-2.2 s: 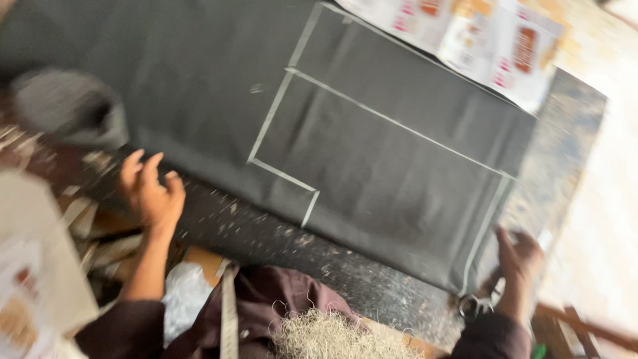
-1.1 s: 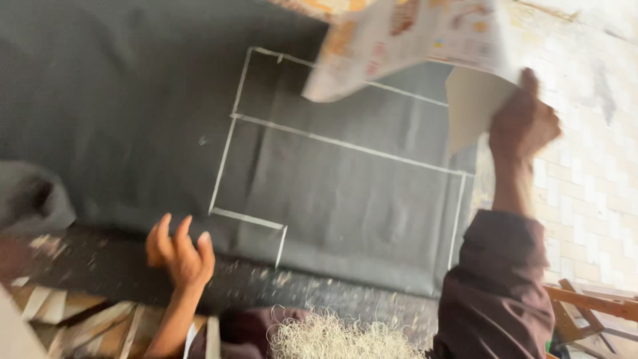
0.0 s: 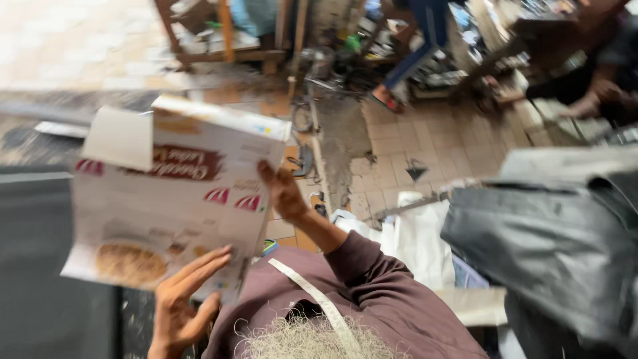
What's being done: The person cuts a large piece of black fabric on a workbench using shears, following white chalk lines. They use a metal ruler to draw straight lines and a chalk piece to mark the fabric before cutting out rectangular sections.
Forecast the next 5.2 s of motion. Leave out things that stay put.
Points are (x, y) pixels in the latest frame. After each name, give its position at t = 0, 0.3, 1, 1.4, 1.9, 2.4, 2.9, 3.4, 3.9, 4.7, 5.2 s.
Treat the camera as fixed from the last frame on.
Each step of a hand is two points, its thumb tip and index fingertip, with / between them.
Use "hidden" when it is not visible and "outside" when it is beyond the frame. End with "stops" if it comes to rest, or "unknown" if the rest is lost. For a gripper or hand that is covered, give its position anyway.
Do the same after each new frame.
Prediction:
printed cereal-box cardboard template: (174, 194) (481, 110) hidden hidden hidden hidden hidden hidden hidden hidden hidden
black-handled shears: (64, 130) (64, 130) (64, 130) (64, 130) (64, 130) (93, 122) (105, 138) (204, 314) outside outside outside
left hand: (208, 297)/(213, 259) (205, 303)/(201, 282) (203, 289)/(202, 273) (149, 289)/(145, 278) (162, 272)/(155, 268) outside outside outside outside outside outside
right hand: (267, 173)/(248, 165) (529, 130)/(517, 112) (346, 165)/(348, 160) (204, 162)/(209, 162) (103, 152)/(111, 146) (125, 146)/(114, 129) (114, 145)/(119, 141) (228, 303)/(234, 302) (191, 354)/(212, 355) outside outside

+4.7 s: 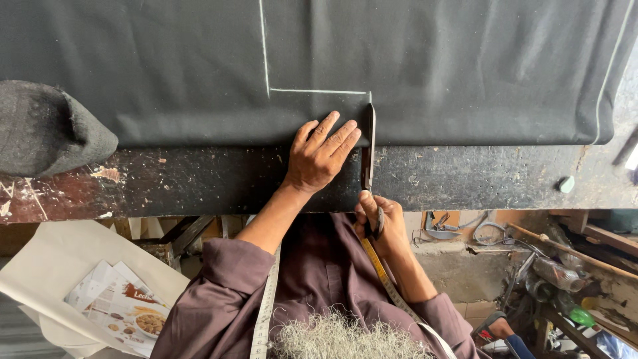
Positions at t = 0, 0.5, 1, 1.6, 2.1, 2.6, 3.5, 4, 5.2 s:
black-handled shears: (368, 175) (370, 163) (376, 177) (431, 87) (441, 69) (440, 70) (372, 70) (329, 70) (283, 146)
large chalk-marked black fabric: (309, 65) (309, 65) (309, 65) (309, 65) (309, 65) (309, 65) (309, 65) (309, 65) (267, 16)
left hand: (351, 140)/(357, 130) (348, 138)/(353, 129) (350, 131)/(356, 120) (357, 115)/(360, 103) (367, 111)/(369, 100) (364, 111)/(364, 99) (363, 110)/(363, 98) (361, 111)/(360, 100) (218, 128)/(194, 98)
right hand: (365, 193)/(361, 213) (362, 180)/(358, 199) (382, 188)/(373, 210) (462, 80)/(463, 105) (471, 84)/(489, 86) (469, 75)/(492, 83) (406, 80)/(443, 73) (370, 77)/(401, 73) (332, 167)/(324, 193)

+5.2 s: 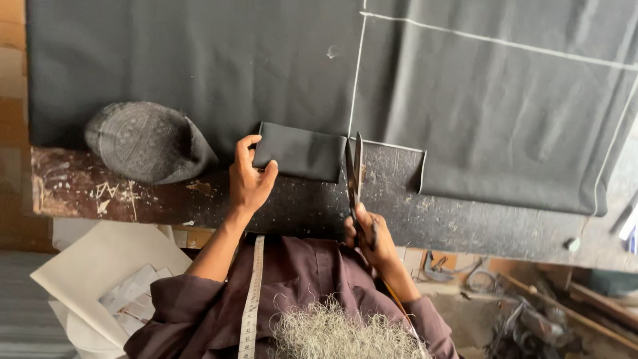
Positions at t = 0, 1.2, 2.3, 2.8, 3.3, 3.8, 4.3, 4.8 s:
black-handled shears: (355, 191) (347, 134) (345, 123) (349, 107) (352, 78) (355, 78) (356, 60) (358, 30)
large chalk-marked black fabric: (334, 85) (326, 62) (323, 58) stops
left hand: (273, 161)/(258, 135) (266, 153)/(256, 125) (239, 112)/(249, 106) (251, 123)/(258, 111) stops
right hand: (362, 204)/(350, 225) (342, 149)/(334, 170) (342, 135)/(336, 162) (347, 117)/(336, 142) (353, 92)/(342, 123) (350, 81)/(342, 113) (349, 67)/(346, 99) (353, 38)/(348, 73)

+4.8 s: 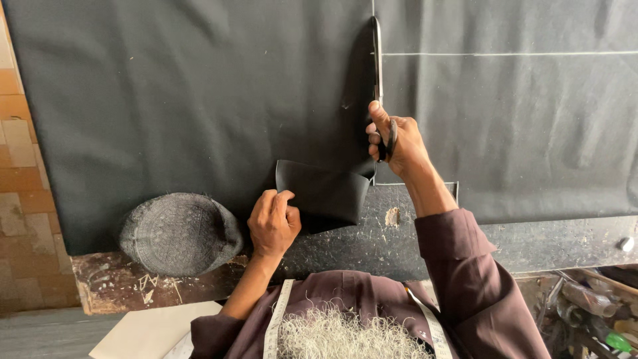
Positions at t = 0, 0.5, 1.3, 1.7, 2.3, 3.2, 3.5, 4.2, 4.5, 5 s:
black-handled shears: (379, 90) (377, 64) (380, 44) (379, 14) (378, 4) outside outside (406, 150) (498, 281) (617, 301)
large chalk-marked black fabric: (339, 110) (336, 114) (339, 110) (337, 104) (333, 97) (321, 90) (321, 85) (362, 84) (419, 96) (636, 149)
left hand: (282, 203)/(288, 193) (282, 205)/(288, 196) (286, 206)/(291, 196) (288, 206)/(293, 195) (291, 205)/(295, 194) (288, 203)/(292, 192) (288, 205)/(292, 193) (284, 195)/(290, 188) (301, 219)/(285, 194) (608, 280)/(624, 270)
right hand: (376, 103)/(373, 132) (376, 73)/(369, 106) (375, 47)/(372, 81) (376, 6)/(369, 49) outside/(367, 15) outside outside (399, 170)/(408, 179) (482, 297)/(476, 302) (609, 318)/(595, 320)

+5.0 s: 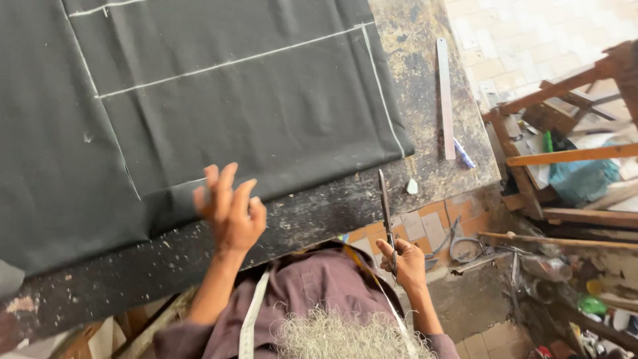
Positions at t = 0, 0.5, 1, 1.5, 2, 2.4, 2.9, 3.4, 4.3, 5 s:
black-handled shears: (388, 227) (406, 187) (417, 137) (398, 149) stops
metal ruler: (446, 99) (446, 99) (446, 99) (446, 99) (446, 99) (446, 99) (446, 99) (446, 99) (410, 108) (406, 92)
large chalk-marked black fabric: (179, 110) (179, 110) (179, 110) (204, 68) (219, 46) (213, 44) (182, 80) (169, 107) (183, 119) (177, 120)
left hand: (250, 198)/(247, 184) (284, 150)/(264, 129) (195, 130)/(162, 121) (265, 97)/(244, 74) (256, 88)/(234, 65) (254, 87)/(232, 65) (213, 97)/(184, 78) (120, 104)/(93, 101) (114, 109)/(87, 88) (304, 127)/(301, 124)
right hand: (379, 243)/(382, 253) (403, 207)/(405, 219) (411, 161)/(418, 153) (364, 82)/(379, 78) (351, 67)/(350, 53) (349, 67)/(350, 50) (346, 80)/(355, 61) (349, 94)/(367, 77) (411, 151)/(420, 151) (411, 132)/(410, 130)

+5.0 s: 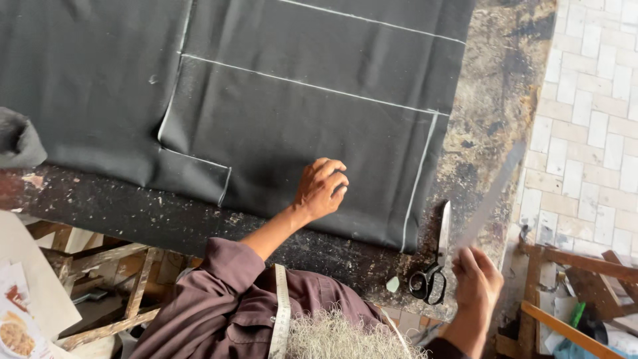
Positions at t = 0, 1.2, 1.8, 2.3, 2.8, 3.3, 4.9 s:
metal ruler: (490, 199) (434, 93) (424, 112) (423, 122) (443, 100) (445, 106) (444, 117)
pale green tailor's chalk: (393, 284) (393, 284) (393, 284) (402, 284) (463, 222) (478, 54) (478, 67)
left hand: (346, 188)/(344, 184) (429, 127)/(443, 83) (426, 129)/(440, 83) (429, 125)/(438, 88) (439, 133)/(455, 86) (442, 132)/(454, 87) (440, 138)/(454, 92)
right hand: (465, 250)/(467, 246) (421, 156)/(434, 146) (392, 284)/(407, 274) (399, 288)/(410, 282) (458, 224)/(467, 216) (476, 58)/(484, 49) (478, 68)/(477, 73)

